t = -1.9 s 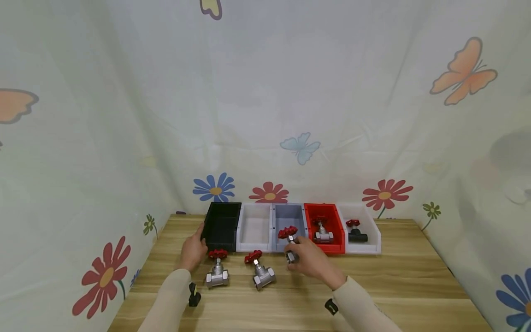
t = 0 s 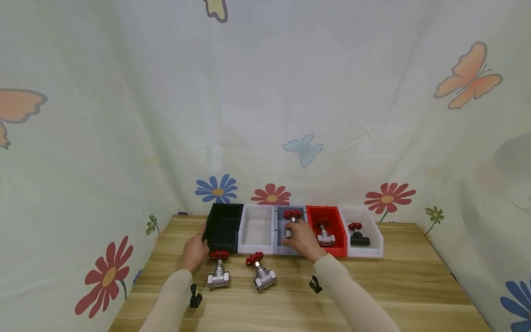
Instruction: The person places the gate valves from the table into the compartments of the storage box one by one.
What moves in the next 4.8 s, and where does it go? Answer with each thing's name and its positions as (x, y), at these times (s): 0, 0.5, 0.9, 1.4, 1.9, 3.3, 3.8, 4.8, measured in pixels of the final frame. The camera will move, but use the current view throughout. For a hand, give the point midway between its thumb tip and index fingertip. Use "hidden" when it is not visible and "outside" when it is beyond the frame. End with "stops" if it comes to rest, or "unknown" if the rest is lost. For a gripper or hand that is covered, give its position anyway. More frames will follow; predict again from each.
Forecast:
right hand: (278, 234) (277, 232) (277, 231) (276, 233) (277, 234) (284, 225) (302, 219) (357, 220)

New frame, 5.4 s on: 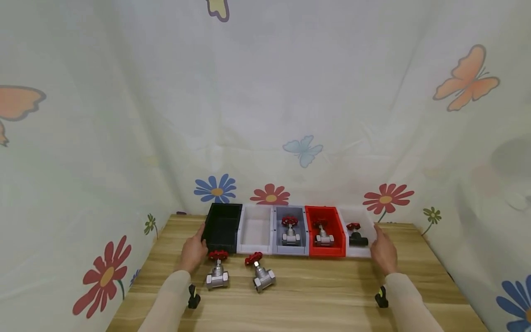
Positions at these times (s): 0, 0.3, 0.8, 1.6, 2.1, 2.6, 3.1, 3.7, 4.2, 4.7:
left hand: (201, 230) (201, 231) (201, 232) (210, 225) (223, 227) (236, 237) (248, 251) (259, 271) (261, 277) (265, 278)

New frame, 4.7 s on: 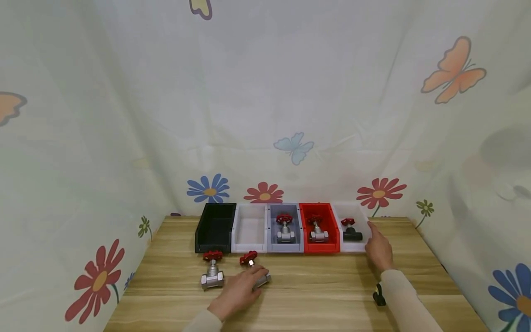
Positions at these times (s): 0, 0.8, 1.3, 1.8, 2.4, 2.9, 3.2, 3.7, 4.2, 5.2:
silver gate valve with red handwheel: (255, 270) (254, 270) (254, 270) (255, 270) (254, 272) (254, 276) (255, 275) (254, 272) (254, 263) (249, 242)
left hand: (260, 277) (261, 273) (260, 274) (260, 274) (258, 276) (259, 282) (259, 283) (259, 277) (259, 269) (253, 249)

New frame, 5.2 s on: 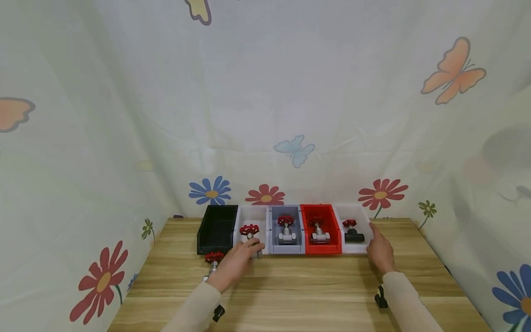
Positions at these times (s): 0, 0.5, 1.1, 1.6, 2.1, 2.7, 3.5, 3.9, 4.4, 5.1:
silver gate valve with red handwheel: (251, 243) (252, 233) stops
left hand: (254, 250) (254, 242) (254, 234) (256, 231) (255, 233) (254, 234) (255, 235) (254, 236) (256, 233) (246, 236)

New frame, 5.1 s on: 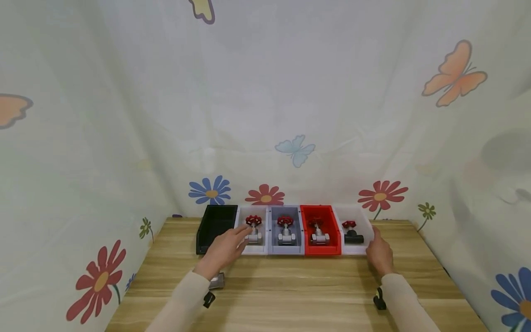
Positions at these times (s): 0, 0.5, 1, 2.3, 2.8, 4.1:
left hand: (246, 236) (233, 243) (222, 251) (216, 275) stops

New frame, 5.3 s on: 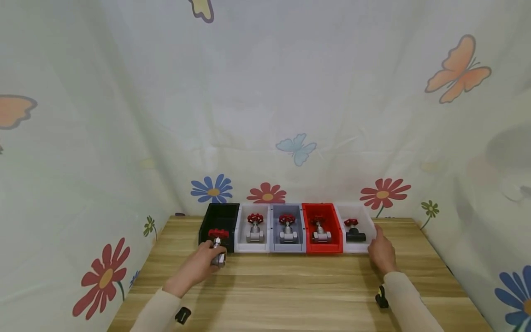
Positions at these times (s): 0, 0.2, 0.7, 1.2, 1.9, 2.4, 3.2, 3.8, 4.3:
silver gate valve with red handwheel: (217, 249) (217, 243) (220, 230) (218, 225) (218, 221) (220, 222) (222, 225) stops
left hand: (219, 258) (220, 253) (222, 242) (221, 234) stops

